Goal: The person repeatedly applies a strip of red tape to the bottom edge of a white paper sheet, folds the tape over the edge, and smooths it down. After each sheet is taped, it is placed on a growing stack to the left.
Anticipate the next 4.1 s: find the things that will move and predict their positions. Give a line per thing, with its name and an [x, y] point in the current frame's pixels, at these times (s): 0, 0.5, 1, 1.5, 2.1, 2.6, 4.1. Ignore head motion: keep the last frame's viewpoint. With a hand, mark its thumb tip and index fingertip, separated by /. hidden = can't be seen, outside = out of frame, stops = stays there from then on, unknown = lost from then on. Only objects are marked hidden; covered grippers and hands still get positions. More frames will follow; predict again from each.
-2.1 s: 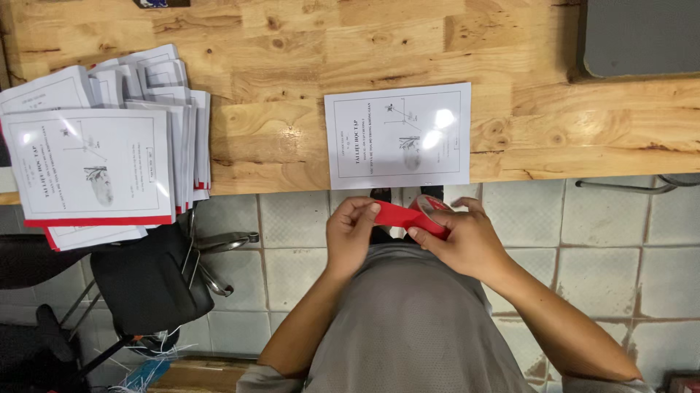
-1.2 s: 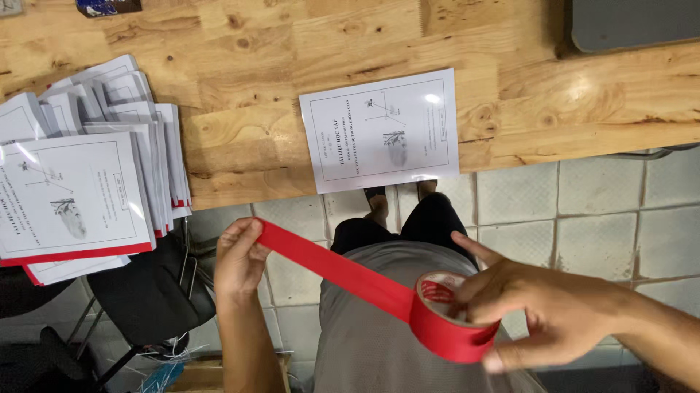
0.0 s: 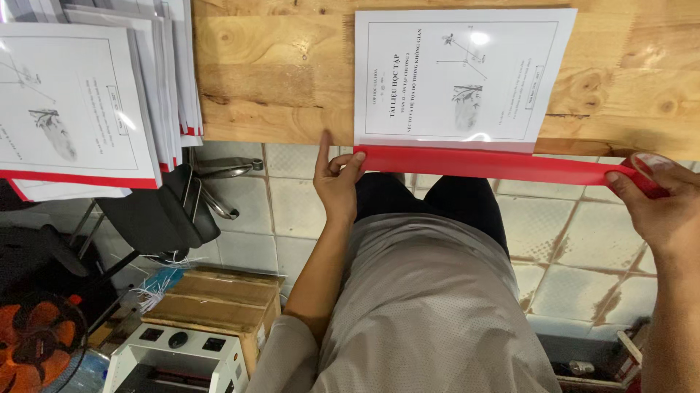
red tape roll: [650, 175] [636, 174] [640, 174] [643, 175] [642, 171] [651, 168] [665, 145]
left hand: [359, 156]/[334, 137] [357, 148]/[352, 138] [353, 145]/[356, 140] [362, 140]/[361, 136] [402, 145]/[378, 119] [551, 152]/[528, 66] [368, 185]/[344, 150]
right hand: [611, 177]/[637, 163] [602, 177]/[627, 163] [609, 180]/[629, 166] [612, 189]/[634, 179] [615, 181]/[632, 175] [625, 182]/[638, 175] [470, 195]/[492, 151]

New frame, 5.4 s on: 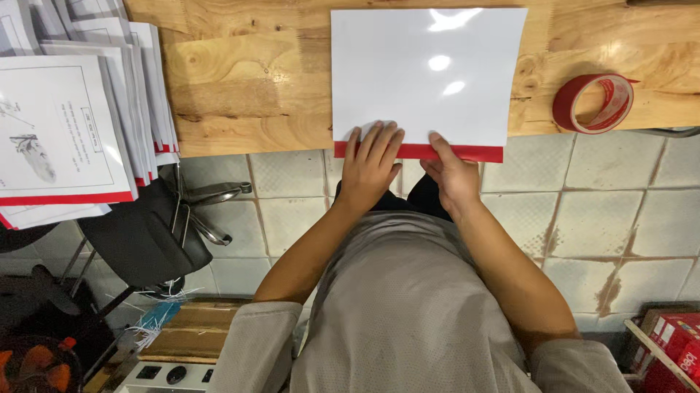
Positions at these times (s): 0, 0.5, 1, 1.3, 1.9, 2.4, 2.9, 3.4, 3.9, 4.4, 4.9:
white printed booklet: [423, 84] [418, 79] [414, 78] [412, 78] [413, 80] [415, 77] [419, 78] [418, 79] [417, 80] [404, 81] [407, 91]
left hand: [397, 162]/[398, 132] [399, 143]/[395, 141] [397, 139]/[394, 138] [394, 141]/[391, 138] [344, 155]/[268, 130] [403, 154]/[394, 135] [411, 133]/[405, 131] [408, 136]/[402, 136] [389, 151]/[367, 138] [334, 149]/[321, 147] [308, 138]/[284, 119]
right hand: [433, 136]/[434, 136] [404, 161]/[427, 134] [489, 137]/[515, 127] [429, 144]/[436, 115] [402, 144]/[406, 137] [446, 148]/[444, 120] [497, 130]/[502, 122] [417, 164]/[418, 134] [499, 146]/[516, 116] [356, 148]/[366, 136] [356, 140]/[363, 133]

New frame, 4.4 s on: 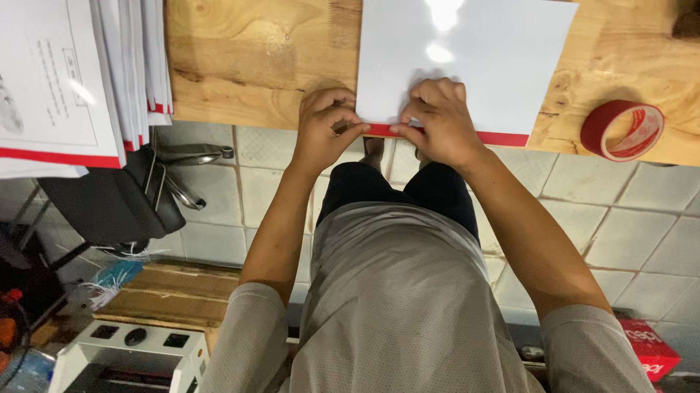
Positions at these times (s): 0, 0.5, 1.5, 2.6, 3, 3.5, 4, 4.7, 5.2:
red tape roll: [622, 130] [622, 130] [622, 130] [622, 130] [622, 130] [622, 130] [622, 130] [466, 229] [443, 244]
white printed booklet: [457, 70] [459, 82] [451, 89] outside outside outside stops
white printed booklet: hidden hidden hidden outside [458, 125] [445, 103] [453, 105] [462, 86] [462, 86]
left hand: [369, 129]/[355, 124] [341, 110]/[319, 82] [462, 181]/[477, 143] outside outside [364, 197]/[364, 170] [389, 167]/[390, 152] [495, 226]/[510, 219] [453, 223]/[466, 229]
right hand: [392, 133]/[406, 123] [391, 123]/[402, 118] [621, 186]/[671, 150] outside [385, 192]/[385, 173] [475, 186]/[505, 151] [517, 191]/[551, 166] [537, 318]/[532, 300] [491, 333]/[487, 318]

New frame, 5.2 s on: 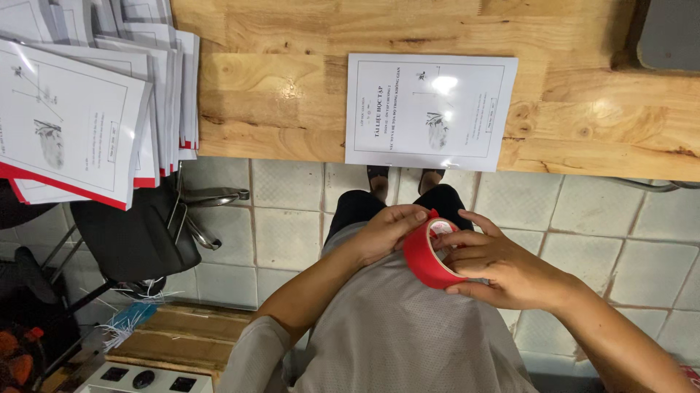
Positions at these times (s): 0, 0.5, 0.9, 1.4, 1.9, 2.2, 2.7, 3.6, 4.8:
red tape roll: [434, 253] [440, 255] [455, 288] [543, 235] [580, 194] [608, 192] [598, 190] [582, 188] [593, 175]
left hand: [421, 212]/[435, 218] [354, 194]/[358, 195] [307, 157]/[308, 161] [275, 161]/[278, 163] [329, 166]/[328, 165] [349, 159]/[329, 143] [346, 154]/[341, 144] [348, 147]/[347, 143] [515, 164]/[493, 90]
right hand: [454, 297]/[449, 284] [450, 287]/[463, 282] [478, 306]/[475, 288] [539, 218]/[558, 208] [551, 195]/[571, 185] [572, 192]/[588, 185] [561, 189]/[581, 176] [562, 189]/[581, 181] [581, 185]/[589, 180]

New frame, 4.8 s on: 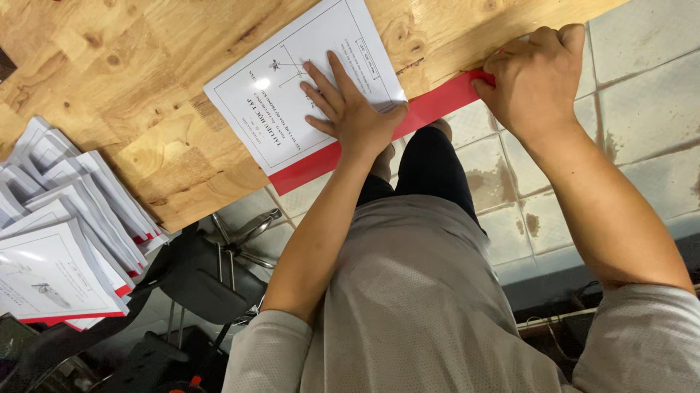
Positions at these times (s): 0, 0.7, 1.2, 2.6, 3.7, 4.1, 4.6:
red tape roll: [503, 66] [493, 126] [487, 26] [492, 33] stops
white printed booklet: [312, 90] [312, 90] [312, 90] [279, 137] [317, 84] [320, 83] [311, 88]
left hand: [406, 109]/[325, 54] [409, 109]/[325, 54] [371, 168]/[338, 129] [237, 213]/[233, 207] [305, 161]/[304, 161] [308, 158]/[307, 157] [303, 158]/[301, 160]
right hand: [494, 86]/[499, 76] [485, 133]/[501, 137] [469, 91]/[473, 61] [273, 194]/[255, 178] [316, 170]/[326, 146] [374, 145]/[393, 121] [316, 159]/[318, 138]

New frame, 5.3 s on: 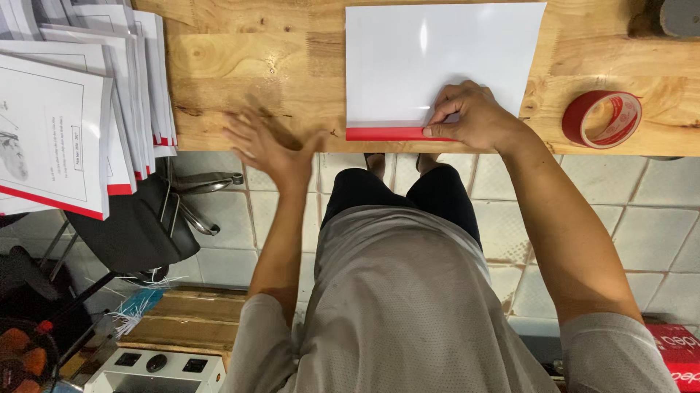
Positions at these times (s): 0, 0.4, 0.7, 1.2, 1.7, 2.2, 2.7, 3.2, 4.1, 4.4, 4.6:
white printed booklet: [440, 72] [455, 71] [460, 76] [459, 70] [458, 73] [450, 76] [438, 77] [434, 76] [453, 79] [418, 131] [393, 172]
left hand: [330, 135]/[244, 108] [419, 146]/[415, 120] [440, 135]/[431, 129] [439, 130]/[431, 125] [438, 130]/[430, 126] [382, 140]/[365, 124] [361, 130]/[348, 130] [343, 120]/[324, 94] [410, 138]/[393, 95] [409, 179]/[414, 161] [322, 209]/[318, 198]
right hand: [426, 136]/[432, 131] [458, 148]/[460, 120] [519, 146]/[528, 139] [523, 132]/[533, 115] [451, 162]/[460, 131] [450, 140]/[456, 115] [383, 137]/[399, 125] [388, 122]/[399, 117] [564, 149]/[601, 112] unknown

